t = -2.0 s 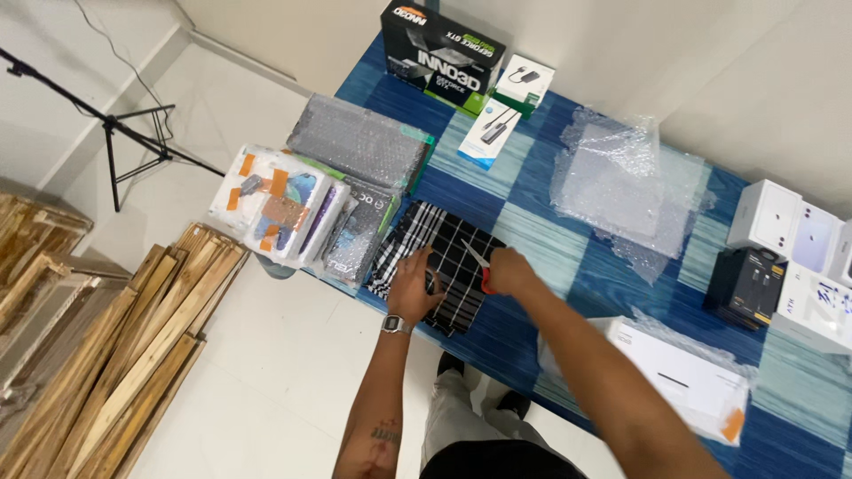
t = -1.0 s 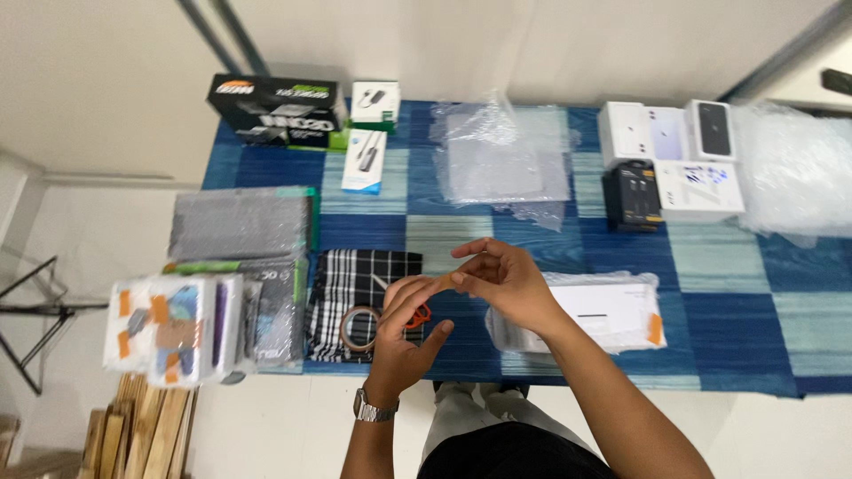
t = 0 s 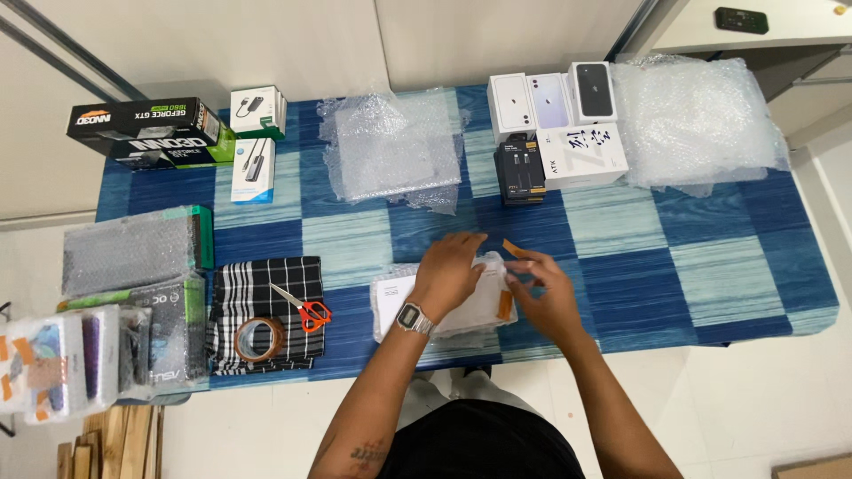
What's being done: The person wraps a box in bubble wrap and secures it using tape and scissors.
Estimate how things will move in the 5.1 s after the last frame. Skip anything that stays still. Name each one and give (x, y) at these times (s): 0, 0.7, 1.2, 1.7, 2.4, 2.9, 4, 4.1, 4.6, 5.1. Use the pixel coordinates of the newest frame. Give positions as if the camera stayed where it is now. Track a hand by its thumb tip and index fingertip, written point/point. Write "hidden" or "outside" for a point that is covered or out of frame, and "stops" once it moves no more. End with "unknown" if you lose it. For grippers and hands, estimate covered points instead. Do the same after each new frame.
short orange-brown tape strip: (513, 247) (512, 245) (517, 245) (520, 249) (519, 249) (506, 283) (495, 279) stops
left hand: (482, 266)/(486, 237) (497, 277)/(499, 266) (498, 285)/(502, 273) (491, 309)/(495, 281) (501, 340)/(511, 296) stops

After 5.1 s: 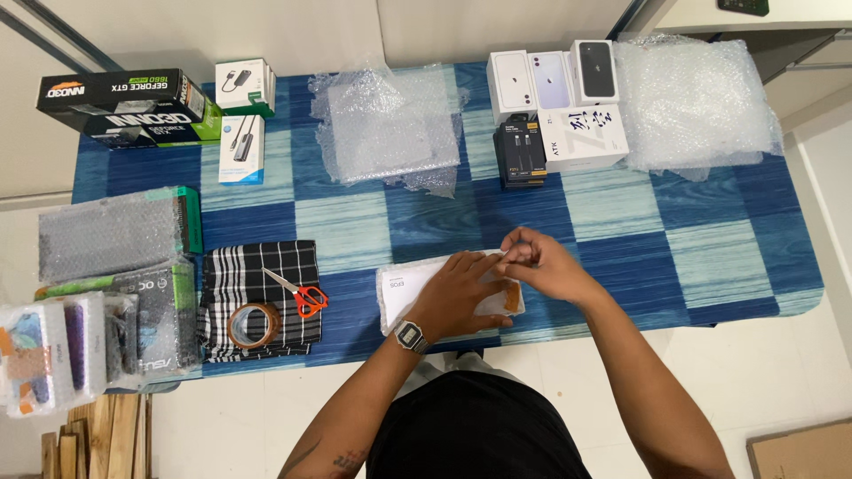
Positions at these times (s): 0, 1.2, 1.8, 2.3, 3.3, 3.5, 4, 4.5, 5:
left hand: (511, 323)/(511, 285) (513, 321)/(508, 289) (516, 322)/(514, 287) (516, 323)/(512, 287) (510, 324)/(514, 288) (507, 326)/(511, 288) (503, 322)/(505, 286) (439, 283)/(440, 264) (345, 285)/(367, 277)
right hand: (503, 270)/(500, 251) (494, 270)/(503, 246) (509, 263)/(512, 230) (507, 263)/(512, 230) (501, 260)/(507, 250) (498, 260)/(504, 250) (500, 254)/(503, 248) (512, 253)/(511, 249) (514, 247)/(512, 243)

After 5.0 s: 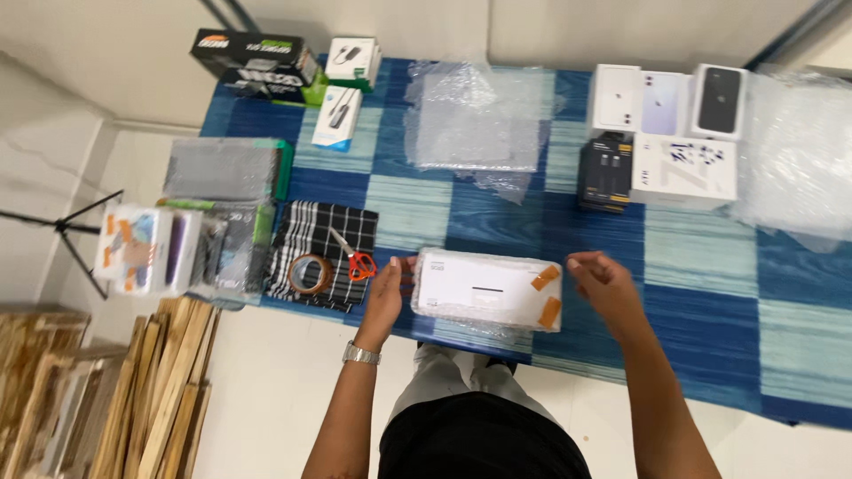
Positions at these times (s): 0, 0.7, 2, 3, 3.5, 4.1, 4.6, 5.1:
brown packing tape roll: (310, 274) (303, 271) (258, 284) (309, 279) (277, 281) (269, 299) stops
left hand: (393, 257)/(416, 255) (334, 275)/(290, 262) (311, 326)/(311, 258) (352, 326)/(339, 260) (337, 324)/(326, 259) (332, 338)/(321, 256) (329, 332)/(317, 257) (330, 330)/(325, 257)
right hand: (571, 264)/(570, 260) (360, 296)/(364, 290) (339, 273)/(329, 274) (396, 274)/(405, 284) (362, 277)/(354, 275) (343, 279)/(345, 288) (340, 289)/(355, 276) (333, 283)/(338, 287)

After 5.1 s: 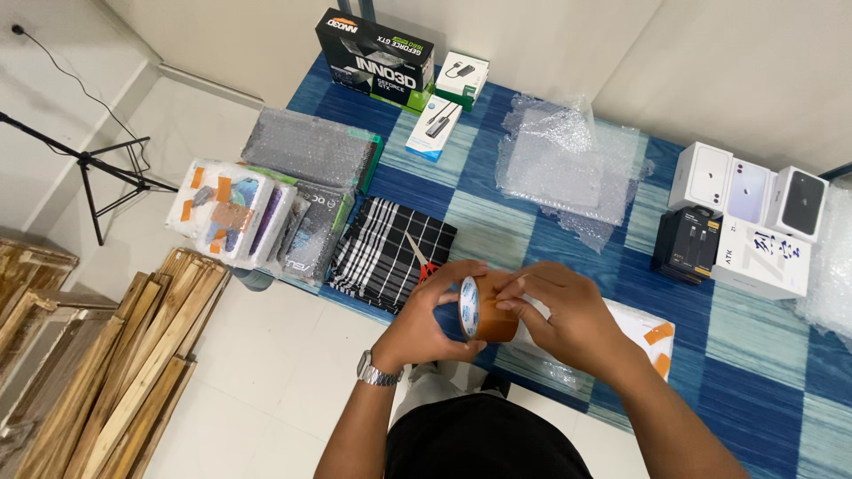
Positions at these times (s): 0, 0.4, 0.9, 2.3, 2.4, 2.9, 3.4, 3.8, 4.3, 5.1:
brown packing tape roll: (489, 307) (479, 308) (466, 317) (395, 322) (397, 324) (368, 323) (337, 333) (353, 313) (399, 307) (474, 339)
orange-handled scissors: (422, 261) (422, 261) (422, 261) (422, 261) (422, 261) (422, 261) (427, 267) (400, 251) (520, 325) (559, 324)
left hand: (486, 346)/(488, 270) (480, 338)/(480, 269) (469, 349)/(474, 278) (396, 345)/(385, 276) (400, 348)/(388, 283) (374, 344)/(360, 282) (337, 355)/(317, 286) (351, 334)/(340, 261) (395, 338)/(401, 256) (475, 382)/(486, 290)
right hand: (503, 299)/(507, 305) (499, 292)/(500, 294) (482, 291)/(484, 291) (396, 287)/(400, 274) (402, 286)/(398, 249) (398, 222)/(400, 202) (434, 284)/(444, 278) (396, 281)/(407, 267) (527, 387)/(511, 318) (570, 390)/(565, 337)

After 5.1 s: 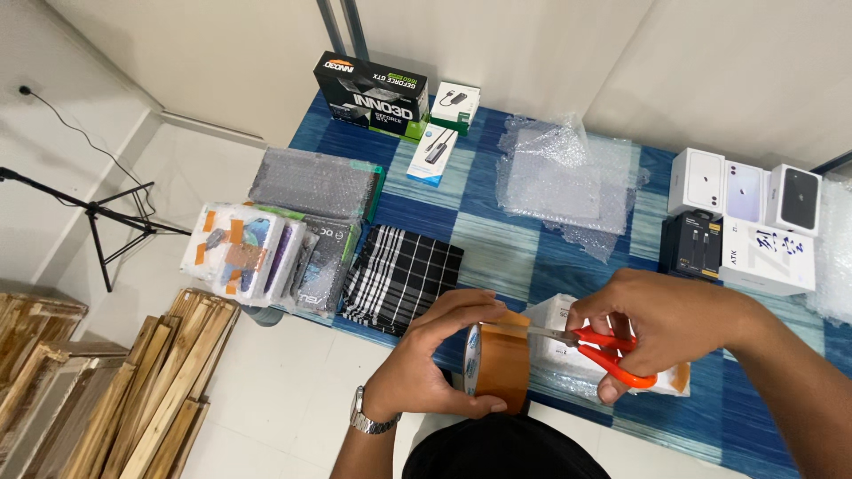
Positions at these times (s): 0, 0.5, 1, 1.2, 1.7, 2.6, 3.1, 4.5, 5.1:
brown packing tape roll: (497, 363) (492, 364) (451, 357) (410, 340) (395, 301) (392, 308) stops
orange-handled scissors: (578, 341) (574, 336) (529, 323) (507, 306) (455, 272) (440, 309) stops
short orange-brown tape strip: hidden hidden (454, 305) (399, 283) (412, 278) (430, 273) (528, 288) (593, 296) (591, 296)
left hand: (503, 406)/(505, 314) (497, 402)/(497, 312) (449, 391)/(446, 300) (411, 365)/(406, 286) (408, 309)/(394, 271) (419, 292)/(419, 261) (523, 320)/(525, 279) (564, 317)/(567, 305) (559, 316)/(576, 297)
right hand: (596, 406)/(584, 353) (595, 394)/(579, 352) (551, 376)/(542, 344) (529, 356)/(531, 325) (462, 293)/(471, 286) (465, 267)/(455, 254) (542, 294)/(555, 269) (585, 327)/(584, 318) (583, 327)/(584, 322)

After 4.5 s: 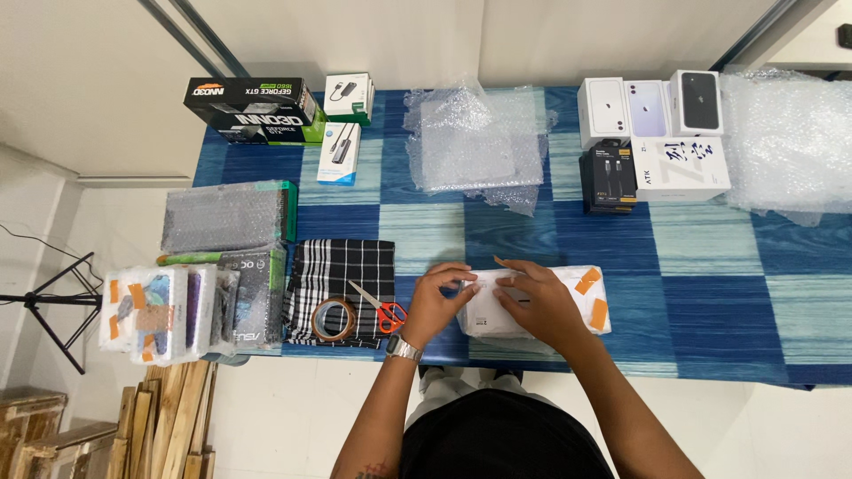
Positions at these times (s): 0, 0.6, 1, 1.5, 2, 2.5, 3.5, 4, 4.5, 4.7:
short orange-brown tape strip: (499, 261) (497, 262) (496, 265) (493, 281) (484, 285) (483, 289) stops
left hand: (478, 289)/(478, 276) (468, 291)/(480, 268) (467, 293)/(481, 284) (466, 294)/(475, 277) (469, 295)/(473, 277) (470, 294)/(475, 281) (471, 293)/(476, 291) stops
right hand: (499, 293)/(497, 285) (496, 294)/(497, 288) (501, 288)/(502, 273) (509, 286)/(521, 280) (504, 291)/(509, 279) (500, 297)/(505, 283) (496, 306)/(496, 294) (489, 296)/(500, 287) (502, 299)/(520, 293) (513, 294)/(515, 275)

